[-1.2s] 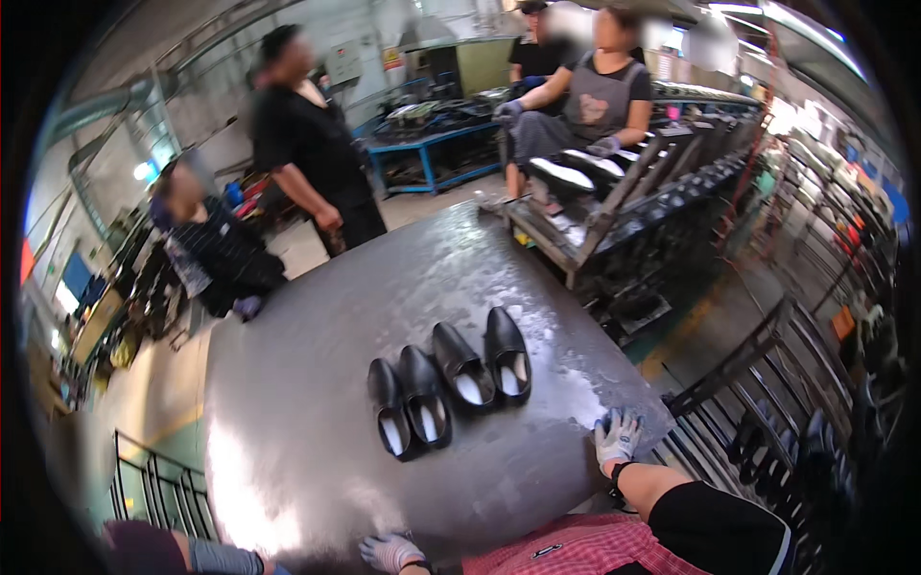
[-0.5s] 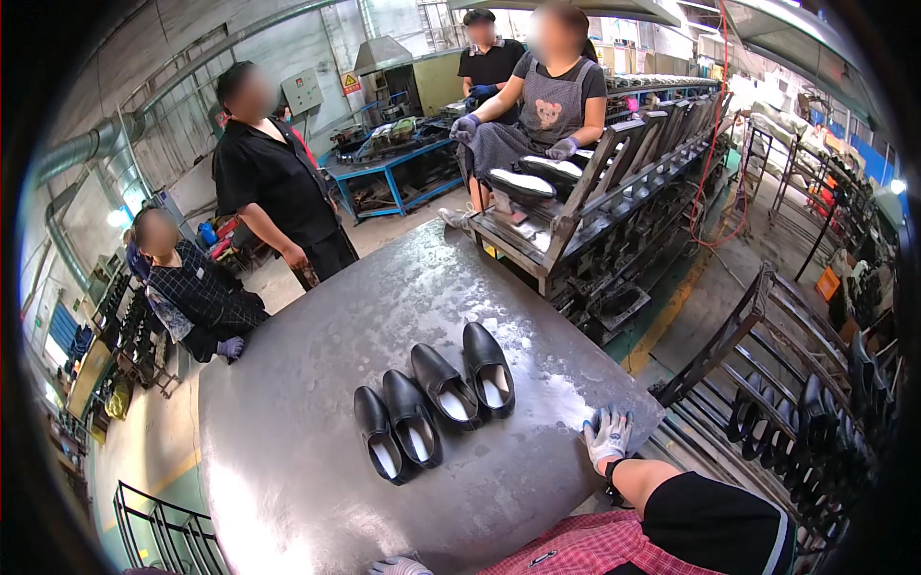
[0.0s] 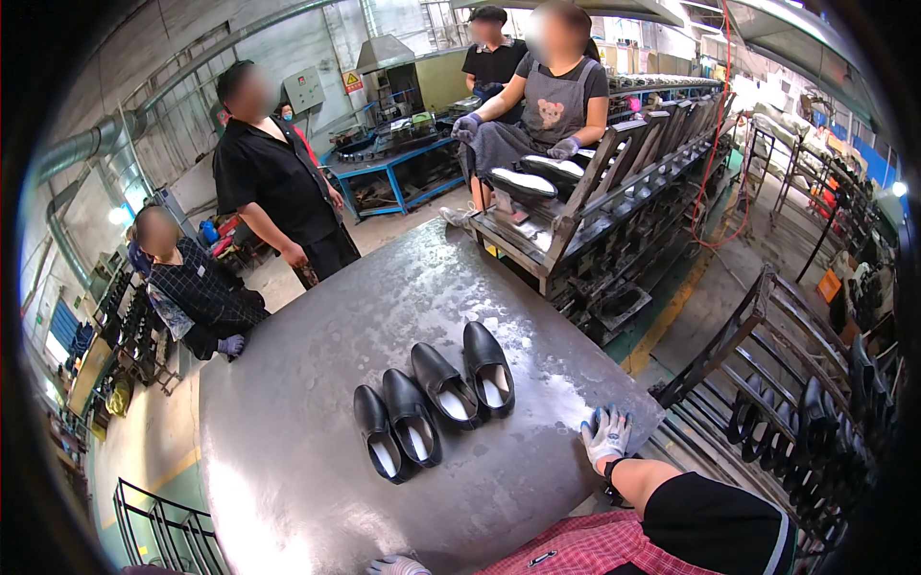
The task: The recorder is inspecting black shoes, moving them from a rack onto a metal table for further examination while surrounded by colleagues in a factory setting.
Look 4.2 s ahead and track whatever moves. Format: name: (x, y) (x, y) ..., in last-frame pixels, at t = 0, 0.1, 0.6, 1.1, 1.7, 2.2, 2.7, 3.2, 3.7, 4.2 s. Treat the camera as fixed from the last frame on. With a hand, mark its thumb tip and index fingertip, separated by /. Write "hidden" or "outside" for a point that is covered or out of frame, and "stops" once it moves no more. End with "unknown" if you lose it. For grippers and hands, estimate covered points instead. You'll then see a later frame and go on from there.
right hand: (584, 426)/(602, 409) (584, 425)/(603, 408) (584, 427)/(600, 411) (586, 428)/(595, 413) (586, 427)/(599, 410) (588, 426)/(599, 411) (588, 427)/(598, 411) (586, 427)/(598, 410) (598, 417)/(612, 400) (598, 411)/(606, 393)

